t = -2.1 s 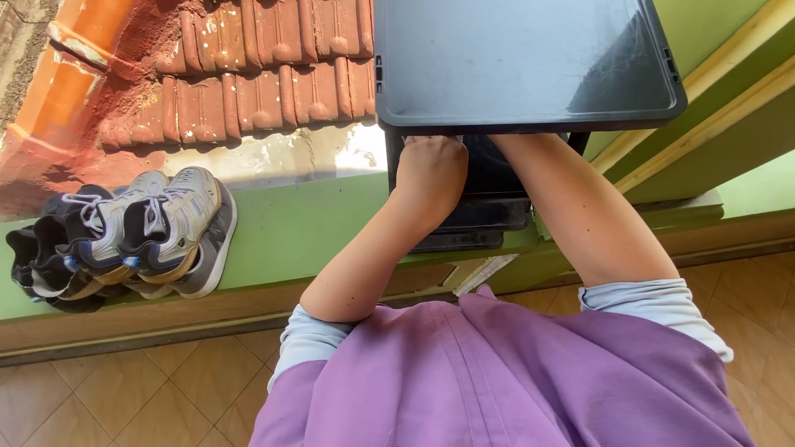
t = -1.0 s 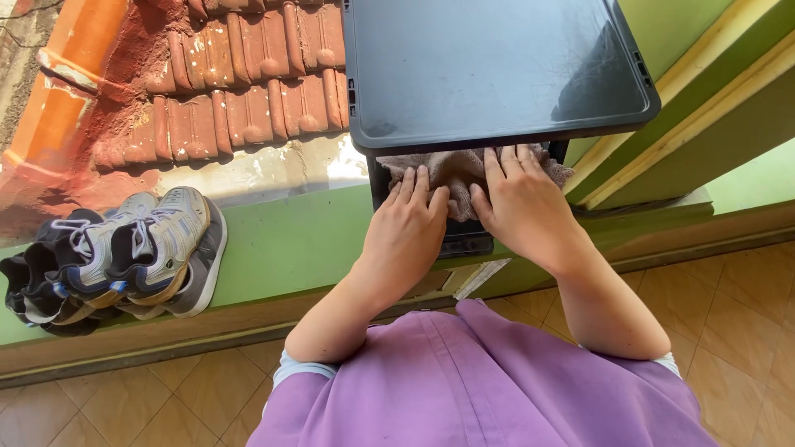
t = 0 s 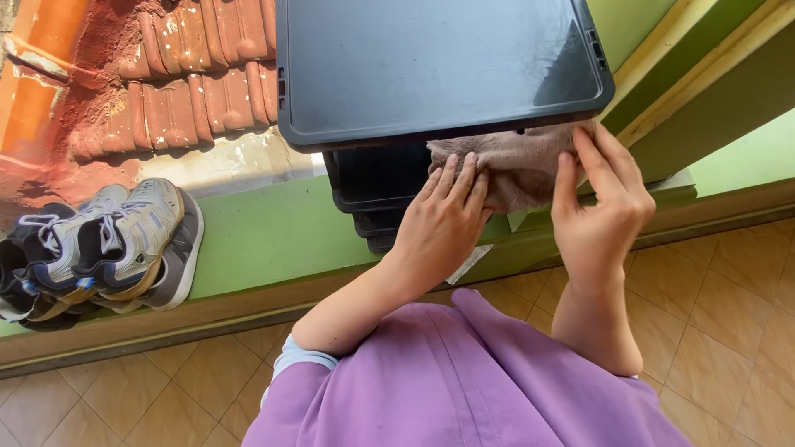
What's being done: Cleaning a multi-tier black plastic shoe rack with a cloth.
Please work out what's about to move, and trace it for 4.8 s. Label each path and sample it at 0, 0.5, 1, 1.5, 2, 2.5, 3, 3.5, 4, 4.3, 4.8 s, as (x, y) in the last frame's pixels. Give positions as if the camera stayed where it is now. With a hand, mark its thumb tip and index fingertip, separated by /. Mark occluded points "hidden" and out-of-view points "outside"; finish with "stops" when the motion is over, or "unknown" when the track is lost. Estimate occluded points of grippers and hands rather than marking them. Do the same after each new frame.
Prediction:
brown cleaning cloth: (519, 161) (508, 153) (509, 159) (509, 160) (507, 160) (505, 151) (503, 149) (504, 155) (506, 156) (510, 166) (509, 164)
left hand: (487, 211)/(478, 170) (510, 201)/(496, 157) (515, 199)/(499, 156) (519, 199)/(501, 158) (524, 200)/(504, 159) (524, 209)/(506, 164) (523, 209)/(509, 167) (521, 205)/(509, 170) (522, 207)/(509, 176) stops
right hand: (559, 153)/(573, 130) (530, 142)/(537, 124) (526, 129)/(532, 115) (523, 133)/(529, 116) (525, 133)/(524, 117) (527, 127)/(523, 108) (531, 129)/(525, 107) (527, 136)/(521, 118) (530, 156)/(528, 133) (530, 164)/(521, 144) (530, 166)/(518, 145)

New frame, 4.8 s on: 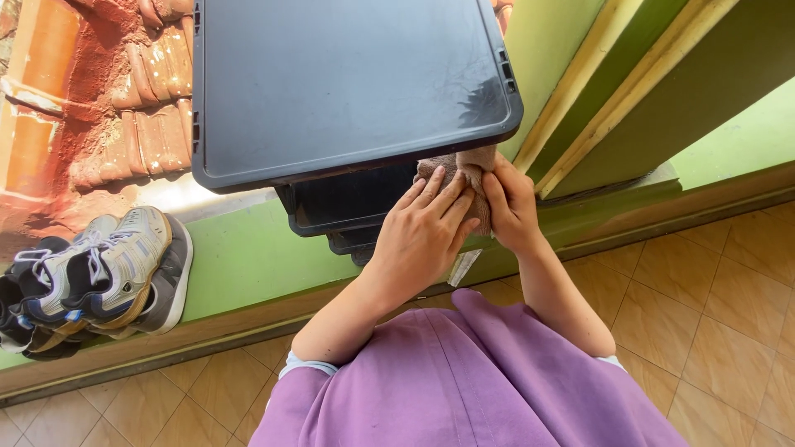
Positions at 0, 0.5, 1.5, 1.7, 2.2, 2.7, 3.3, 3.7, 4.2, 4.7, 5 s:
brown cleaning cloth: (465, 174) (463, 175) (466, 182) (464, 189) (458, 190) (475, 192) (462, 182) (466, 188) (469, 191) (476, 184) (487, 173)
left hand: (473, 220)/(466, 189) (452, 221)/(468, 188) (446, 222)/(462, 199) (442, 225)/(456, 202) (436, 227)/(452, 206) (432, 230)/(452, 204) (435, 230)/(455, 206) (451, 232)/(460, 212) (457, 230)/(466, 209) (488, 223)/(485, 203) (504, 205)/(494, 188)
right hand: (489, 174)/(476, 153) (486, 180)/(483, 151) (491, 196)/(484, 177) (490, 211)/(485, 192) (482, 213)/(476, 193) (516, 177)/(517, 154) (497, 163)/(493, 135) (496, 174)/(488, 150) (496, 164)/(486, 141) (491, 149)/(482, 129) (493, 157)/(487, 140)

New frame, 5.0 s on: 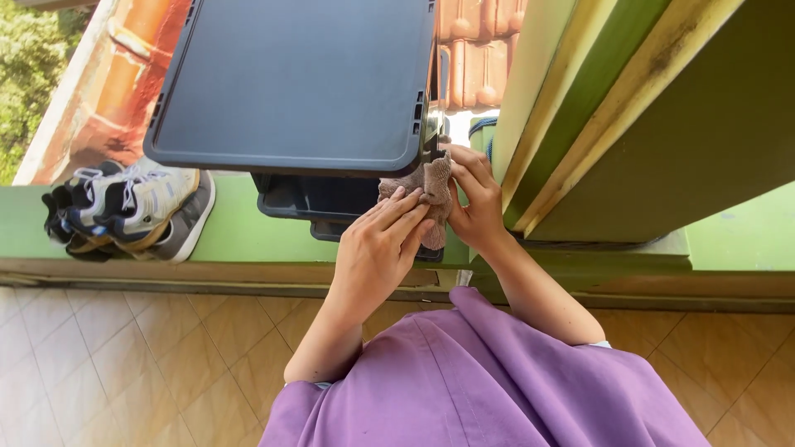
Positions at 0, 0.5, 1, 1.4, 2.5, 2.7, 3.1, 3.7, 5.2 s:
brown cleaning cloth: (427, 189) (441, 189) (437, 191) (440, 193) (443, 181) (437, 182) (453, 156) (435, 149) (425, 117)
left hand: (427, 223)/(423, 204) (448, 220)/(441, 207) (448, 223)/(443, 215) (449, 222)/(443, 217) (444, 221)/(441, 210) (444, 219)/(442, 208) (430, 198)/(428, 185) (428, 182)/(424, 171) (419, 175)/(418, 157)
right hand: (446, 174)/(439, 157) (462, 174)/(450, 153) (463, 179)/(451, 157) (462, 182)/(452, 163) (464, 159)/(457, 142) (457, 159)/(447, 142) (476, 140)/(483, 124) (434, 146)/(436, 120) (445, 121)/(440, 81)

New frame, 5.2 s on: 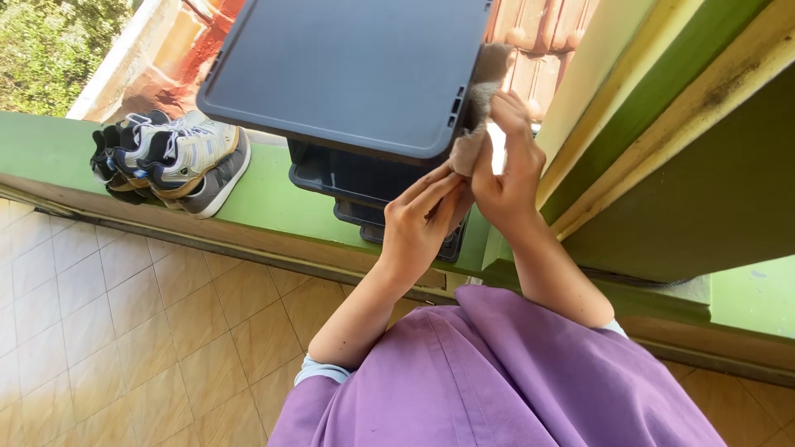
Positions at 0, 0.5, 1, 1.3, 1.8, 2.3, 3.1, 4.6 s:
brown cleaning cloth: (476, 130) (477, 132) (490, 129) (477, 130) (477, 139) (484, 142) (487, 143) (481, 181)
left hand: (457, 186)/(460, 168) (456, 189)/(459, 176) (458, 192)/(460, 179) (457, 192)/(461, 179) (458, 194)/(462, 182) (457, 193)/(460, 178) (461, 196)/(461, 186) (462, 206)/(467, 193)
right hand: (495, 138)/(498, 98) (493, 128)/(491, 99) (498, 135)/(495, 108) (497, 124)/(490, 78) (502, 134)/(491, 84) (504, 150)/(482, 113) (506, 141)/(487, 118) (489, 180)/(467, 172)

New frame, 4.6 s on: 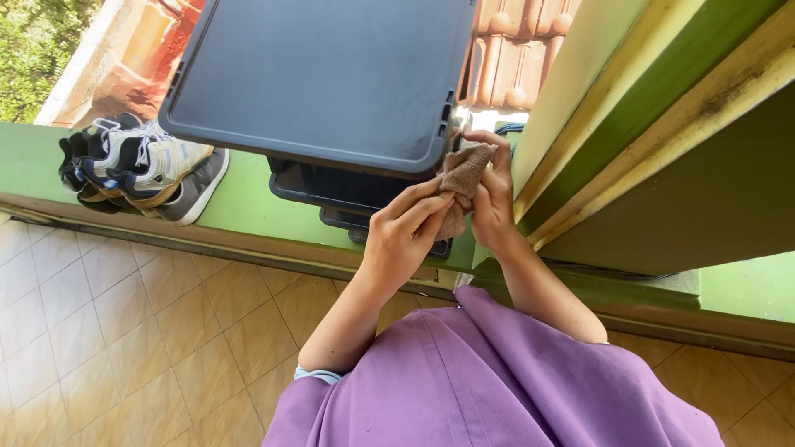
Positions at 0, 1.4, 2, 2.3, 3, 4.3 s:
brown cleaning cloth: (462, 178) (456, 178) (462, 165) (457, 173) (435, 175) (491, 148)
left hand: (444, 204)/(448, 191) (445, 216)/(446, 200) (435, 231)/(450, 209) (425, 222)/(436, 206) (402, 170)/(404, 164) (472, 219)/(499, 185)
right hand: (471, 175)/(449, 168) (470, 173)/(463, 158) (479, 156)/(487, 127) (470, 173)/(468, 148) (406, 227)/(408, 198) (485, 145)/(491, 127)

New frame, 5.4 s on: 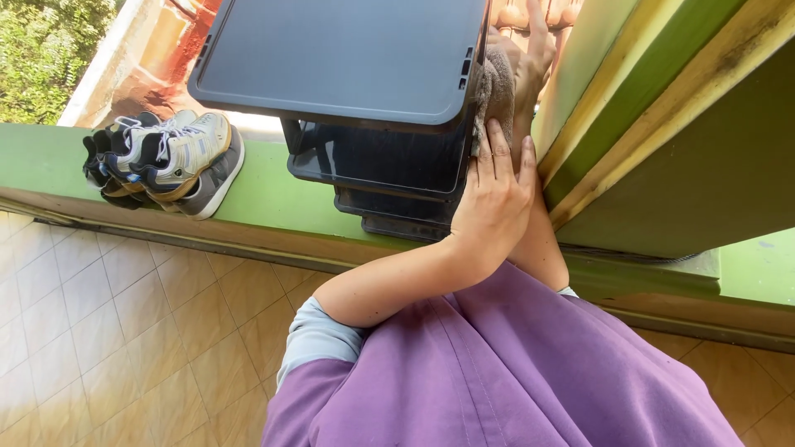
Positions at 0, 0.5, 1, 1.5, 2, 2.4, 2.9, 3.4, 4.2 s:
brown cleaning cloth: (496, 93) (502, 102) (498, 100) (498, 101) (499, 104) (509, 115) (511, 144) (526, 184) (413, 204)
left hand: (513, 182)/(519, 136) (518, 184)/(524, 142) (515, 184)/(522, 142) (517, 185)/(524, 144) (517, 186)/(526, 144) (521, 194)/(536, 149) (526, 212)/(545, 165) (530, 244)/(561, 205) (410, 242)/(409, 217)
right hand: (489, 56)/(486, 44) (472, 56)/(471, 49) (468, 64)/(470, 59) (468, 65)/(478, 48) (469, 64)/(476, 51) (475, 97)/(484, 86) (508, 170)/(519, 159) (501, 210)/(516, 200) (458, 260)/(428, 245)

